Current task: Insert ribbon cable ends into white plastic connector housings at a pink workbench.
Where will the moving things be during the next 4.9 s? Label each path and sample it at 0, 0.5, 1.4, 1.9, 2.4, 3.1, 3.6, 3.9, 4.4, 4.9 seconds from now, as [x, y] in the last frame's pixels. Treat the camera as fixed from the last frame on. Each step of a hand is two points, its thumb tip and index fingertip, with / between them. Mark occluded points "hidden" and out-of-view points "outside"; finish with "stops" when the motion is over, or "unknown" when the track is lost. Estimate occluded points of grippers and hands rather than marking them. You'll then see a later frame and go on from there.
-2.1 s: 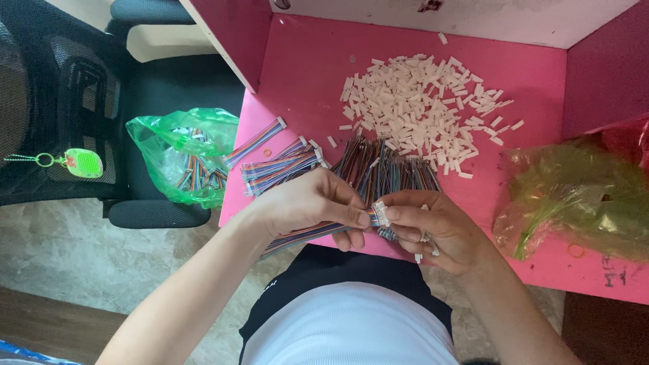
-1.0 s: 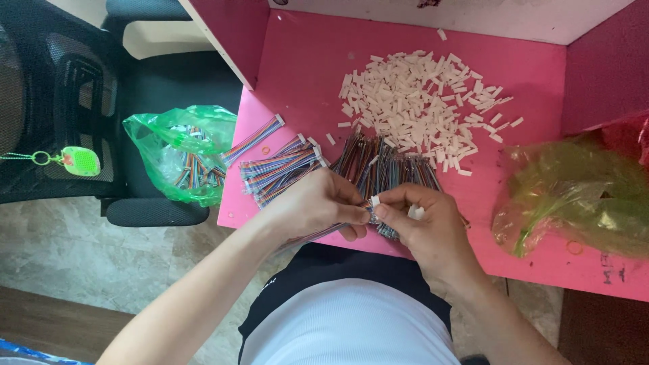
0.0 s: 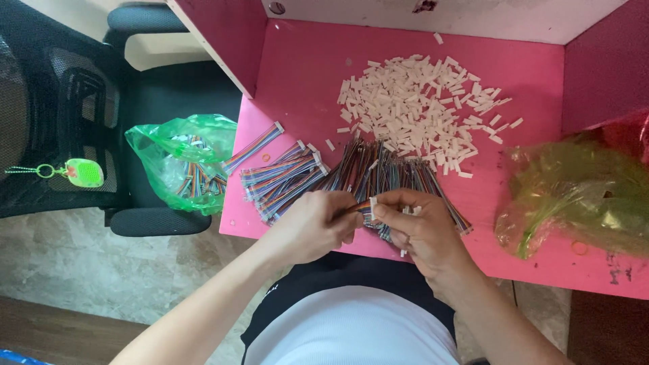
multicolored ribbon cable: [340, 214] [298, 196] [292, 197] stops
multicolored ribbon cable: hidden hidden [422, 205] [401, 190] [370, 165] [352, 239] [346, 239] [344, 239] [333, 251] [331, 241]
white connector housing: [373, 208] [319, 172] stops
handful of white connector housings: [411, 211] hidden hidden hidden [416, 226] hidden hidden hidden [404, 206] [399, 212]
left hand: [360, 216]/[348, 228] [305, 171]/[307, 165] [390, 216]/[384, 217] [397, 229]/[397, 227] [386, 203]/[396, 203] [381, 208]/[384, 213] [378, 204]/[390, 212] [373, 201]/[384, 210] [368, 227]/[374, 230] [368, 213]/[375, 220]
right hand: [378, 210]/[374, 205] [446, 192]/[446, 197] [425, 224]/[434, 242] [415, 220]/[412, 227] [384, 218]/[380, 232] [397, 183]/[382, 198] [397, 180]/[393, 205] [392, 182]/[391, 210] [415, 185]/[398, 178] [395, 186]/[374, 183]

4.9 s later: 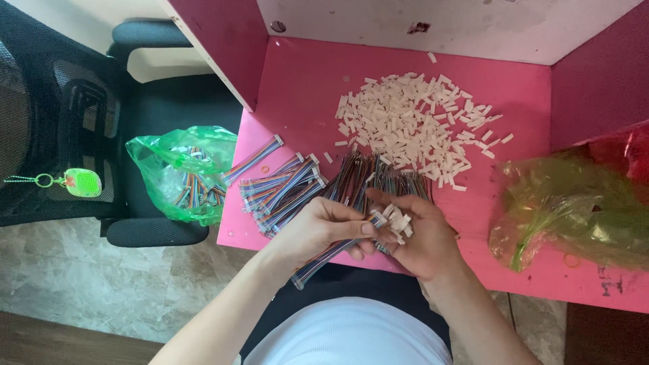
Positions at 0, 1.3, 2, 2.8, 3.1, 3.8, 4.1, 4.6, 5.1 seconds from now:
multicolored ribbon cable: [332, 251] [315, 250] [314, 248] [315, 246] [316, 246] [317, 247] [320, 251] [348, 223] [292, 196]
white connector housing: hidden [379, 228] [379, 231] [381, 229] [379, 229] [375, 220] [378, 226] [375, 218] [315, 153]
handful of white connector housings: [398, 223] [421, 247] [423, 248] [424, 246] [422, 244] [411, 223] [413, 228] [405, 225] hidden
left hand: [367, 224]/[375, 231] [366, 241]/[365, 250] [364, 240]/[361, 248] [364, 240]/[362, 248] [366, 239]/[362, 249] [369, 235]/[366, 242] [365, 237]/[366, 246] [364, 232]/[357, 233] [305, 156]/[296, 141]
right hand: [394, 197]/[373, 194] [392, 230]/[381, 223] [392, 232]/[381, 226] [395, 229]/[383, 223] [393, 230]/[382, 223] [380, 230]/[376, 223] [381, 234]/[377, 228] [380, 226]/[376, 218] [446, 240]/[452, 240]

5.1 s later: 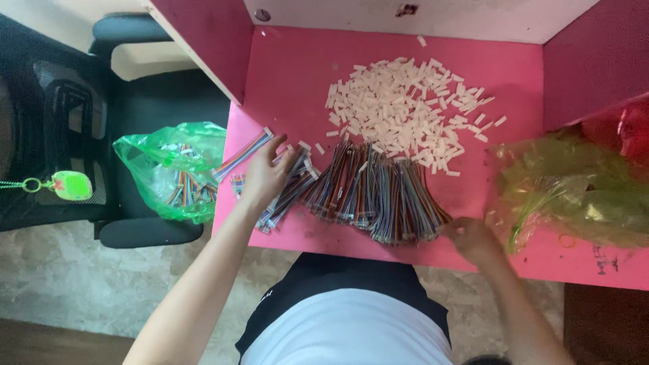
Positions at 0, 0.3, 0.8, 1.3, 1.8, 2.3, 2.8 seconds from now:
multicolored ribbon cable: hidden [431, 200] [431, 200] [426, 199] [418, 190] [370, 163] [337, 182]
left hand: [295, 150]/[285, 135] [311, 161]/[305, 145] [325, 164]/[326, 155] [343, 177]/[344, 172] [389, 218]/[398, 209] [374, 208]/[378, 205] [326, 149]/[341, 148]
right hand: [442, 228]/[447, 228] [446, 222]/[454, 228] [450, 217]/[455, 217] [431, 223]/[448, 216] [440, 219]/[428, 227] [379, 208]/[373, 219] [356, 235]/[354, 246]

